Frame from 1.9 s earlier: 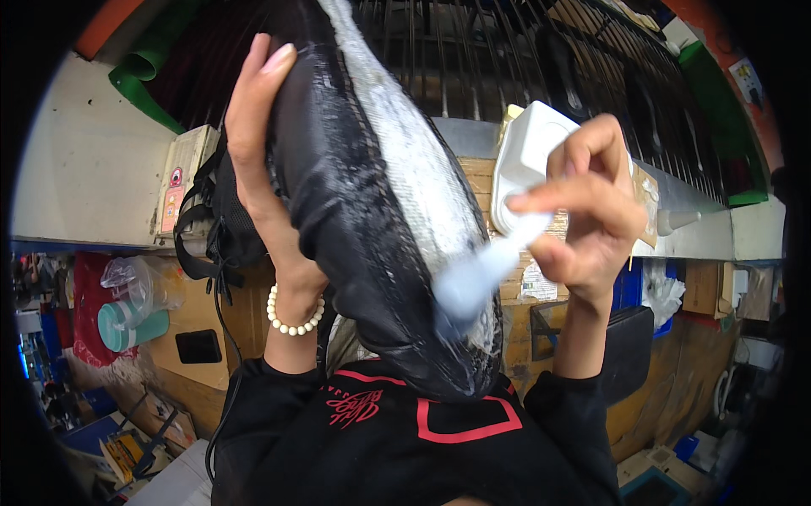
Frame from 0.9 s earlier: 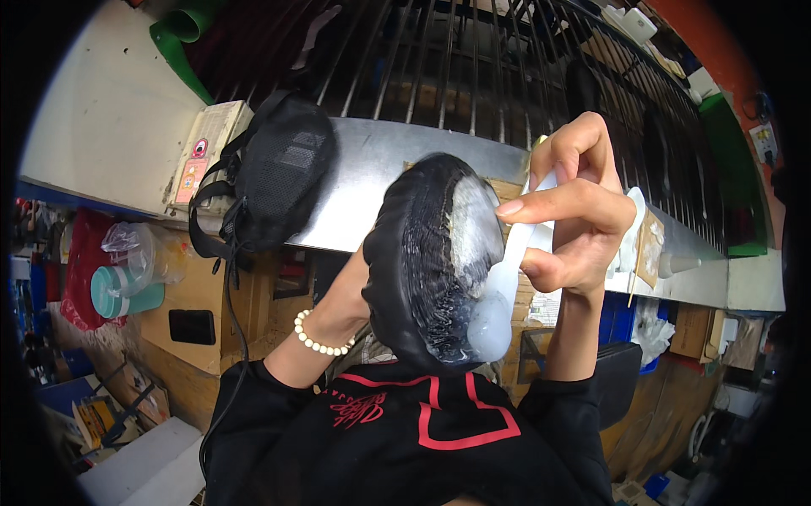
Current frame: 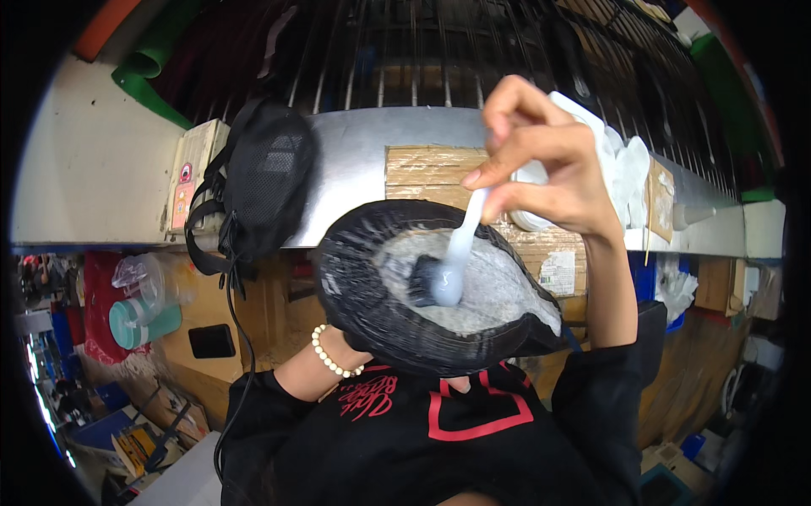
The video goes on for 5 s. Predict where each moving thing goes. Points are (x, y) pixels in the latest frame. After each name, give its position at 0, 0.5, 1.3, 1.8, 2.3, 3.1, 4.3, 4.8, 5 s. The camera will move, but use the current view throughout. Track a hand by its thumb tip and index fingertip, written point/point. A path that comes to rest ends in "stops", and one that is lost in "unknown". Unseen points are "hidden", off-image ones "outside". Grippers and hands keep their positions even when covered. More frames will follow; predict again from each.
black leather shoe with white underside: (433, 288) (395, 216) (390, 28) (382, 31) (371, 27) stops
black leather shoe on teal last, marked 46: (564, 57) (564, 57) (564, 57) (564, 57) (559, 52) (470, 39) (194, 252) (192, 278) (260, 233)
white glue brush: (464, 238) (640, 138) (694, 215) (692, 211) (691, 230) (691, 257) (559, 216) (565, 228) (561, 231)
left hand: (422, 308)/(444, 251) (304, 270)/(363, 185) (366, 44)/(382, 32) (361, 53)/(380, 42) (584, 61)/(554, 37) (400, 6)/(456, 0) (192, 214)/(215, 124) (173, 230)/(188, 133) (191, 237)/(284, 122)
right hand: (485, 233)/(476, 186) (635, 156)/(634, 143) (687, 222)/(681, 220) (686, 219)/(679, 211) (688, 245)/(673, 240) (684, 271)/(676, 261) (571, 231)/(581, 227) (574, 242)/(588, 241) (580, 242)/(583, 246)

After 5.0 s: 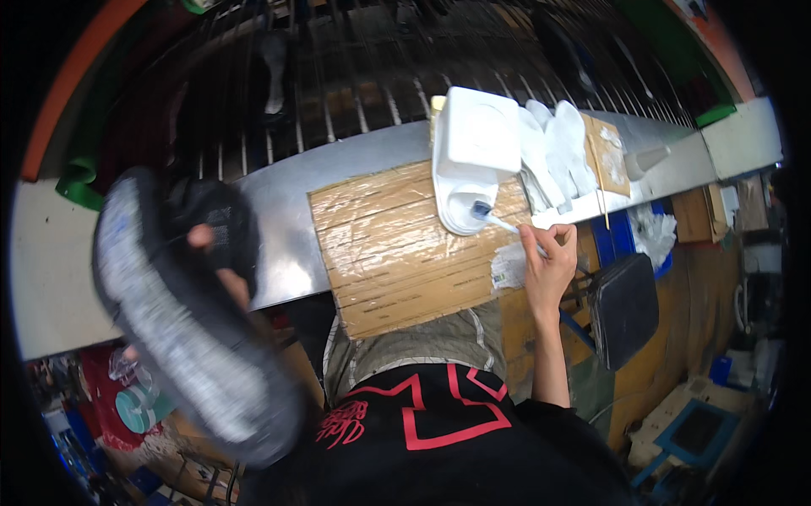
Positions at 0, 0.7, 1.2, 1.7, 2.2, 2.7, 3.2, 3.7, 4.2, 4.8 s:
black leather shoe on teal last, marked 46: (196, 323) (274, 229) (307, 220) (340, 235) (336, 230) (318, 253) (306, 280) (290, 293) (289, 307) (308, 331)
white glue brush: (503, 224) (382, 257) (376, 180) (387, 90) (441, 236) (447, 294) (455, 316) (389, 235) (446, 306) (388, 305)
left hand: (146, 340)/(185, 223) (360, 397)/(347, 252) (392, 391)/(326, 224) (391, 406)/(371, 289) (390, 419)/(364, 268) (356, 412)/(330, 258) (262, 315)/(273, 254) (190, 306)/(242, 226) (169, 290)/(220, 216) (221, 244)/(302, 211)
right hand: (525, 229)/(531, 232) (392, 279)/(406, 203) (401, 203)/(423, 135) (437, 130)/(455, 79) (429, 237)/(438, 154) (442, 303)/(435, 207) (451, 315)/(440, 241) (419, 259)/(413, 192) (442, 297)/(426, 248) (391, 317)/(365, 253)

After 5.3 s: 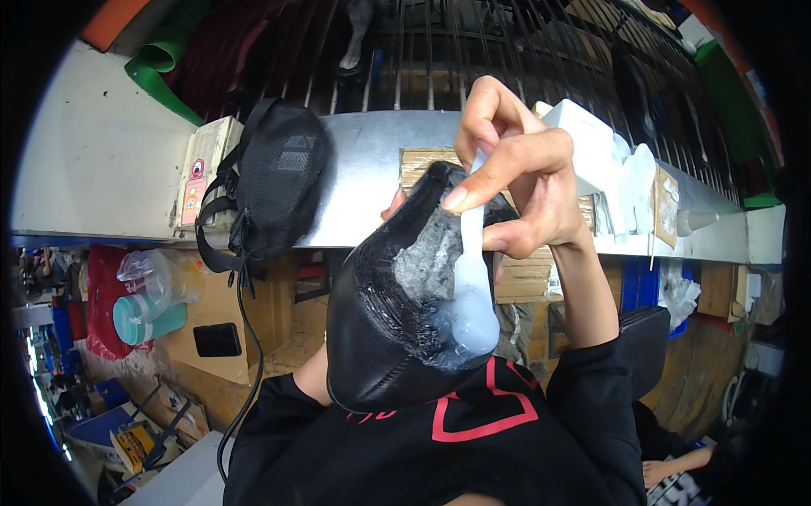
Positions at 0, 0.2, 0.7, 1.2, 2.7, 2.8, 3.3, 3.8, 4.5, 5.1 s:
black leather shoe on teal last, marked 46: (408, 297) (407, 304) (445, 310) (443, 310) (404, 125) (409, 126) (445, 132) (458, 160) (454, 168) (455, 193)
white glue brush: (471, 263) (452, 262) (437, 260) (479, 261) (531, 195) (535, 157) (585, 66) (608, 157) (576, 261) (563, 237)
left hand: (415, 206)/(464, 224) (423, 225)/(476, 246) (484, 287)/(517, 352) (448, 284)/(510, 323) (357, 142)/(241, 74) (359, 165)/(226, 61) (423, 263)/(315, 90) (419, 276)/(333, 99) (386, 215)/(221, 52) (416, 148)/(284, 43)
right hand: (470, 264)/(451, 204) (450, 255)/(434, 208) (449, 250)/(432, 210) (493, 242)/(482, 204) (540, 219)/(582, 170) (539, 192)/(585, 139) (602, 109)/(644, 71) (609, 165)/(629, 95) (569, 261)/(589, 182) (559, 254)/(577, 194)

